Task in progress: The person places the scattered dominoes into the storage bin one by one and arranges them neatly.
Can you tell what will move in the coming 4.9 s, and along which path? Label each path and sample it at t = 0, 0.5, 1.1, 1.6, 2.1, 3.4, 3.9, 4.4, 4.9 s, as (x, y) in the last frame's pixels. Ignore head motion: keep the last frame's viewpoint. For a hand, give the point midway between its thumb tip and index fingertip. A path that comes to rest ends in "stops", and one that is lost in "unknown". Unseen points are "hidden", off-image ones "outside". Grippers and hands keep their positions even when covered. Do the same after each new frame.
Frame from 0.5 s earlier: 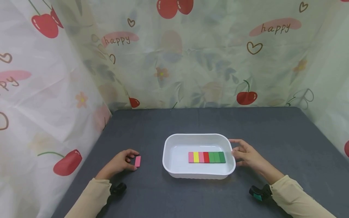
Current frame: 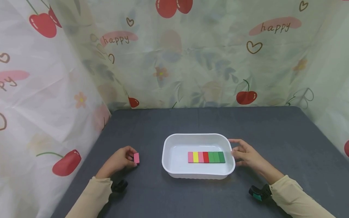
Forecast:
pink domino: (136, 158) (151, 140) (180, 145) (186, 152) (186, 157) stops
left hand: (139, 157) (153, 140) (180, 143) (186, 151) (185, 155) stops

